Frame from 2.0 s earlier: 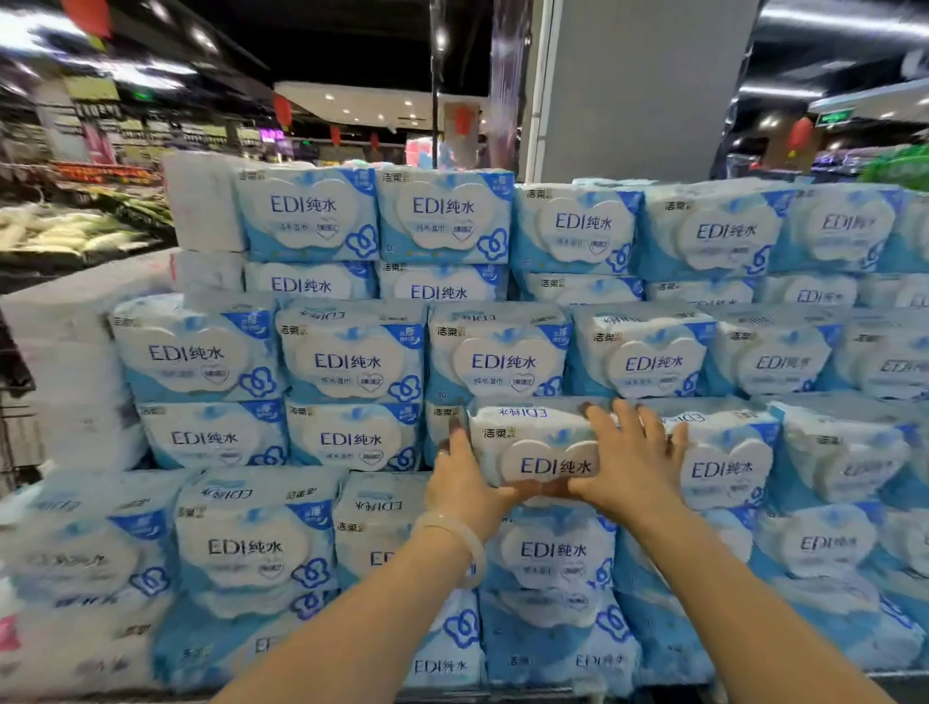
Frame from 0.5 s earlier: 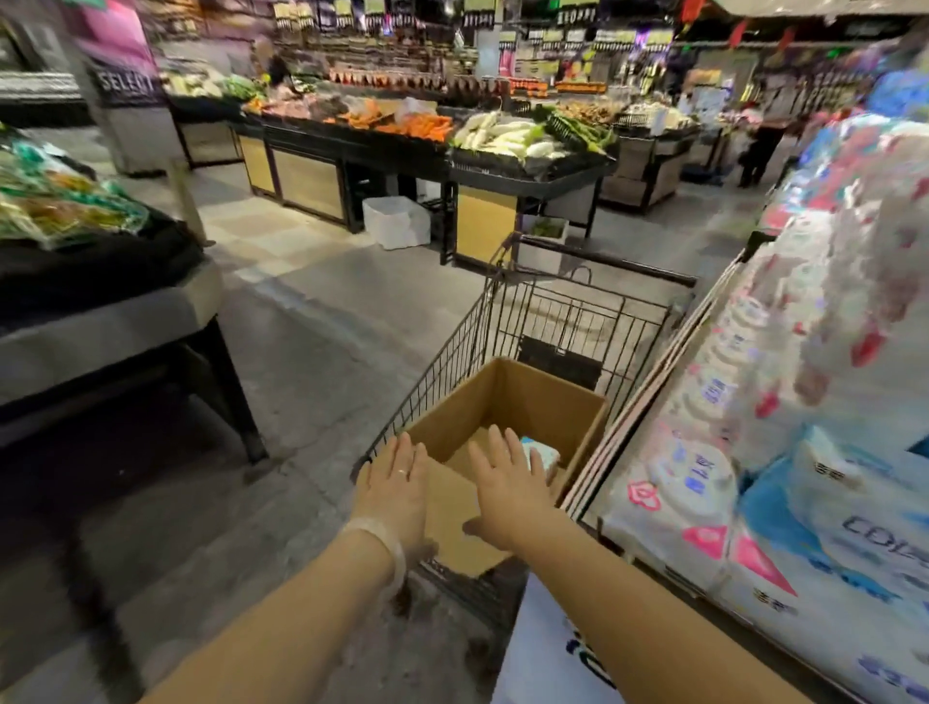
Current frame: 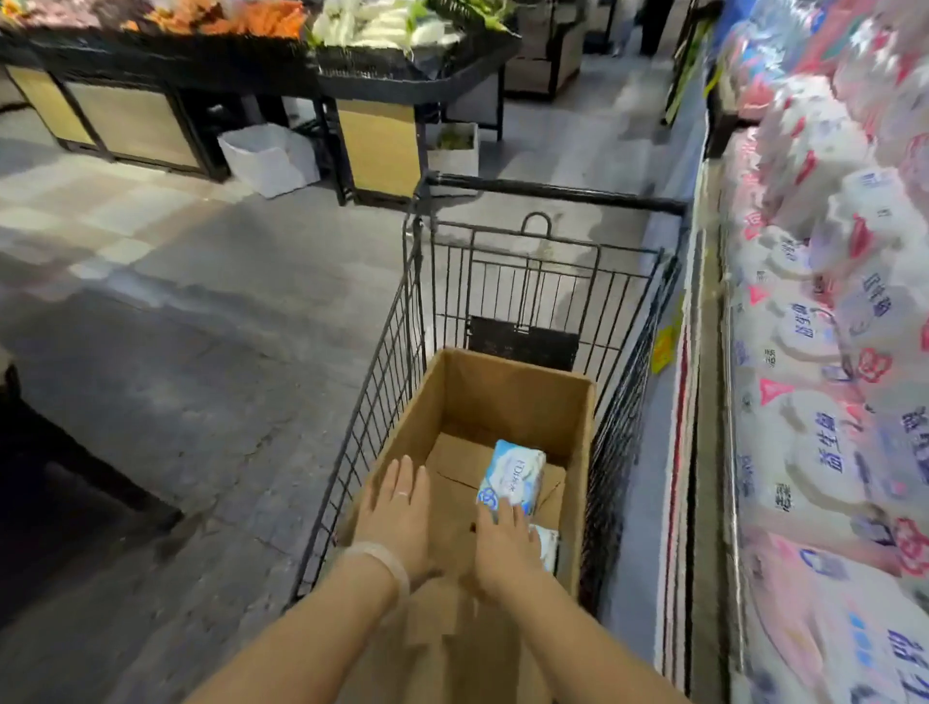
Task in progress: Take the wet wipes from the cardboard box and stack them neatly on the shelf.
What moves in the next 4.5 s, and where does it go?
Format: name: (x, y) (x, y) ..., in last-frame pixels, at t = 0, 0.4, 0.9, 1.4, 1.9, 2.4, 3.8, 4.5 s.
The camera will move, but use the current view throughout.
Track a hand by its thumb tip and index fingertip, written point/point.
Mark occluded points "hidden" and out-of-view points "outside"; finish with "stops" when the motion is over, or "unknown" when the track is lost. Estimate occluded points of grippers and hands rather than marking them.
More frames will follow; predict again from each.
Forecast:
blue and white wet wipes pack: (543, 549) (543, 549) (528, 575) (523, 523) (506, 420) outside hidden hidden
left hand: (444, 550)/(419, 453) (499, 530)/(508, 481) (516, 569)/(537, 534) (528, 524)/(528, 483) (499, 440)/(497, 389) unknown
right hand: (475, 557)/(485, 489) (479, 557)/(507, 581) (498, 570)/(492, 563) (501, 522)/(505, 522) (478, 416)/(583, 427) unknown

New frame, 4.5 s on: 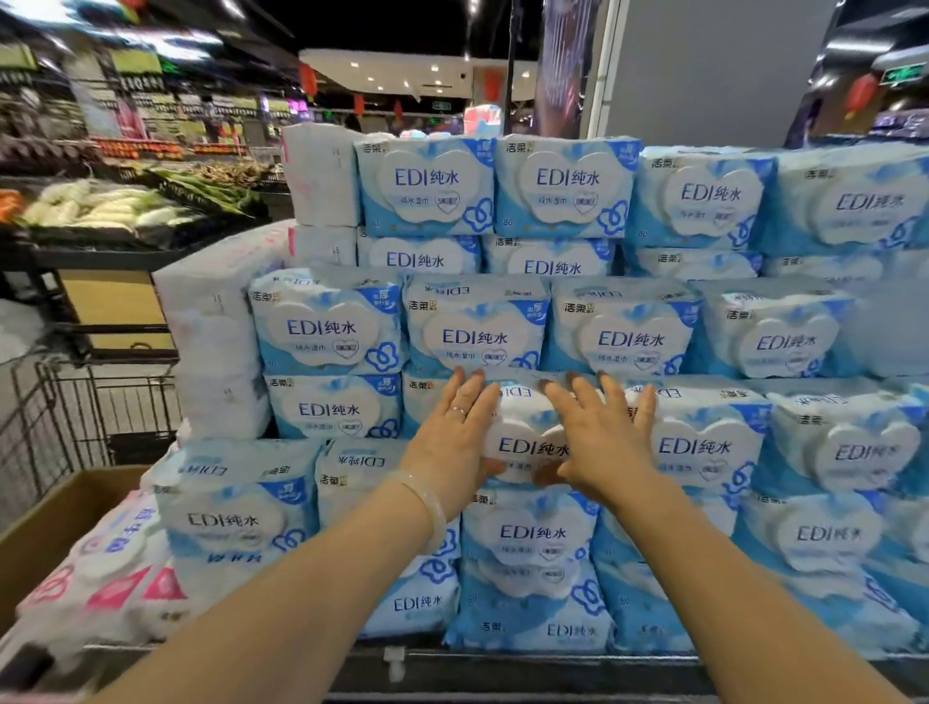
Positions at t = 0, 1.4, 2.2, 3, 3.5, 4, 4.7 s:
blue and white wet wipes pack: (525, 435) hidden hidden hidden hidden hidden (567, 435)
blue and white wet wipes pack: (156, 582) (156, 582) (156, 582) (163, 583) (129, 584) (25, 500) outside
left hand: (507, 451)/(494, 372) outside outside (146, 570)/(187, 528) (114, 572)/(135, 555) outside/(16, 487) outside
right hand: (546, 457)/(545, 368) outside (1, 567)/(33, 519) (124, 594)/(144, 602) (105, 586)/(124, 584) outside/(54, 498) outside

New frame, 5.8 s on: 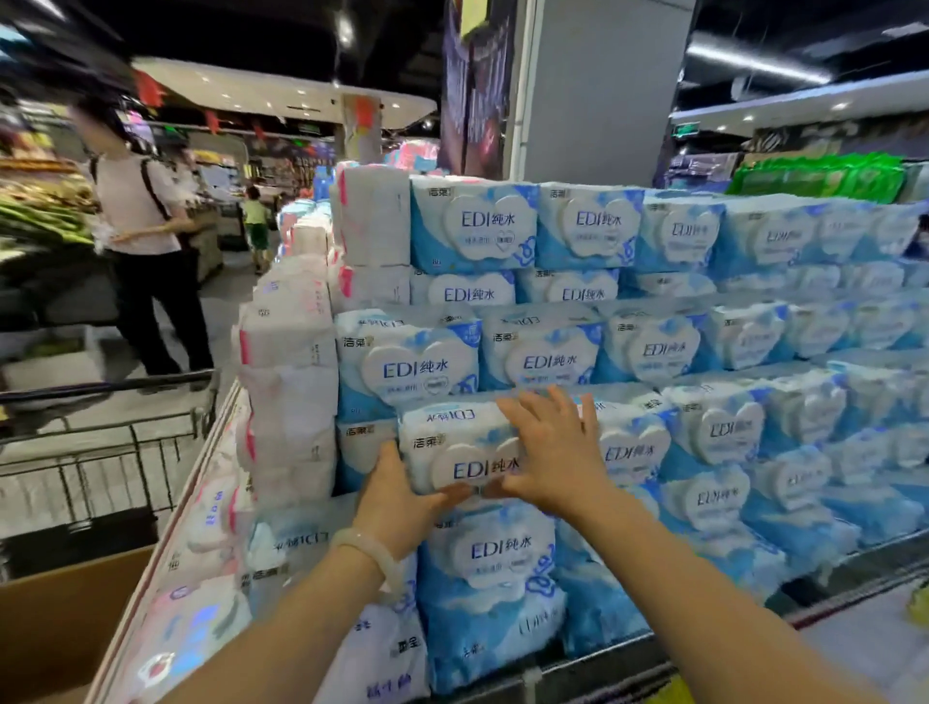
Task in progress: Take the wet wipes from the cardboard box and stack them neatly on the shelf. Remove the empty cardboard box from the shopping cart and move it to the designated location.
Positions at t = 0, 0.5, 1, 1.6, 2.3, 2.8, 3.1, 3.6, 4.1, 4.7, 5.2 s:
blue and white wet wipes pack: (467, 453) (485, 453) (485, 456) (445, 478) hidden hidden hidden hidden hidden hidden hidden
open brown cardboard box: (61, 631) (61, 631) (61, 631) (61, 631) (61, 631) (61, 631) outside outside outside outside hidden
left hand: (469, 488)/(429, 447) (475, 483)/(437, 415) (476, 486)/(432, 404) outside outside outside outside outside outside outside unknown
right hand: (489, 475)/(498, 386) (498, 476)/(505, 387) (497, 481)/(503, 392) outside/(19, 615) outside (21, 685)/(81, 622) (90, 679)/(161, 610) (144, 673)/(163, 667) (125, 615)/(159, 554) outside/(27, 439) outside

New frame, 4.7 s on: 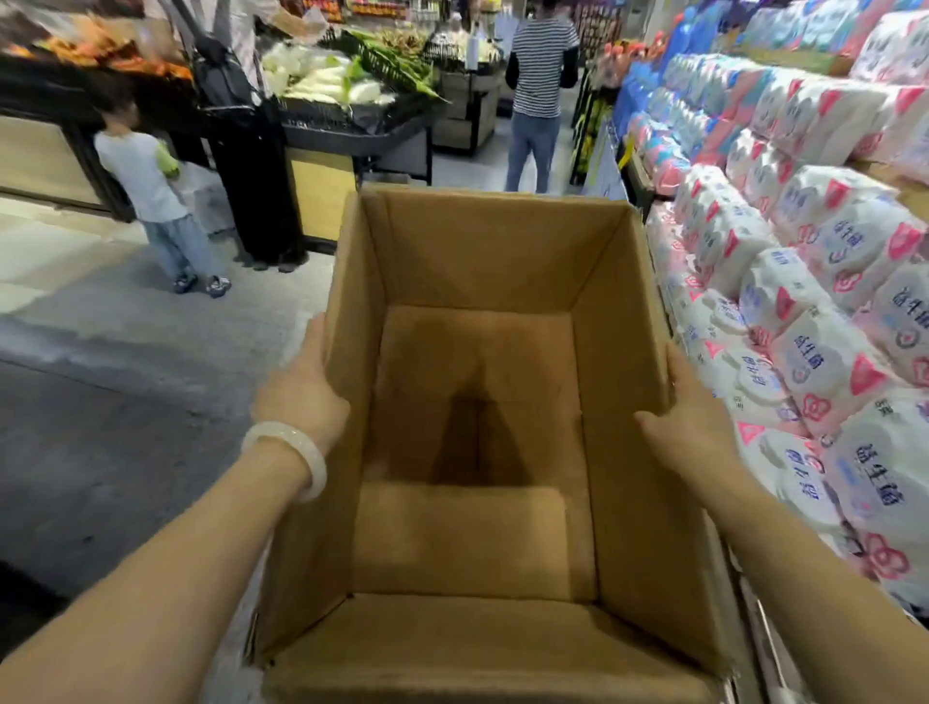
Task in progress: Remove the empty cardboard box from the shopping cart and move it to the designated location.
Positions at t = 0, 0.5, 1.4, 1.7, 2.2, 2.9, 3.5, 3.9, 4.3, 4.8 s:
open brown cardboard box: (479, 443) outside hidden hidden hidden hidden hidden hidden hidden hidden
left hand: (337, 387)/(332, 310) outside unknown
right hand: (642, 415)/(664, 334) (332, 369)/(307, 236) unknown

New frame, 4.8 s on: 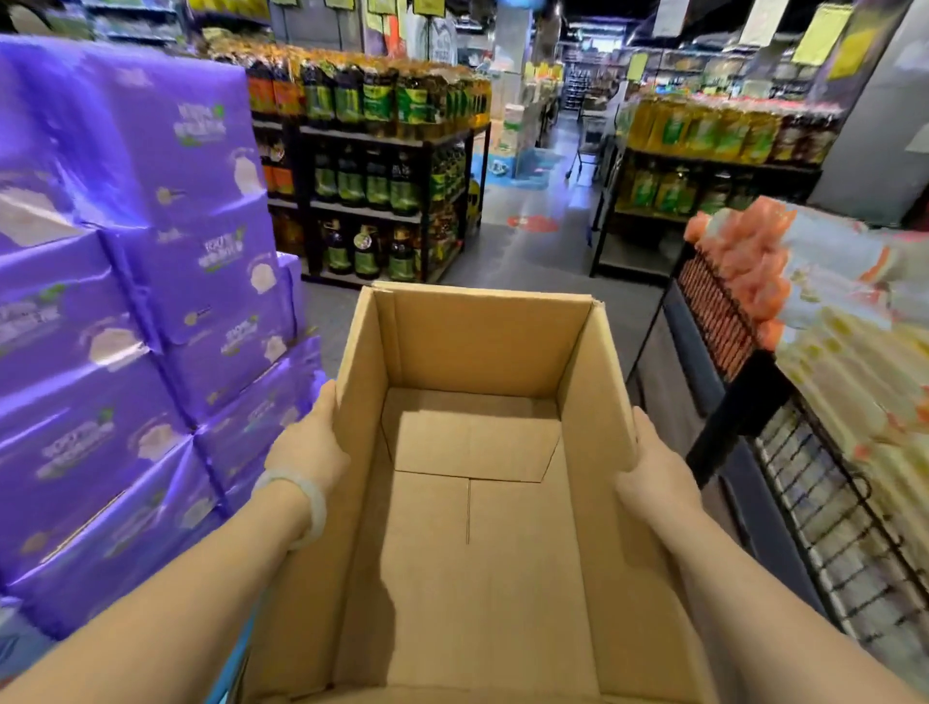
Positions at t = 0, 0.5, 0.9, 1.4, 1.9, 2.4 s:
open brown cardboard box: (470, 501) (473, 333) (440, 302) (381, 301) (356, 333) (349, 372)
left hand: (325, 445)/(326, 372) (389, 313)/(387, 283) (381, 307)/(358, 288) (338, 319)/(312, 308) (321, 360)/(294, 352) (330, 395)/(303, 402)
right hand: (606, 449)/(625, 406) (552, 307)/(551, 281) (486, 277)/(482, 255) (411, 280)/(405, 265) (373, 309)/(362, 299) (370, 351)/(363, 348)

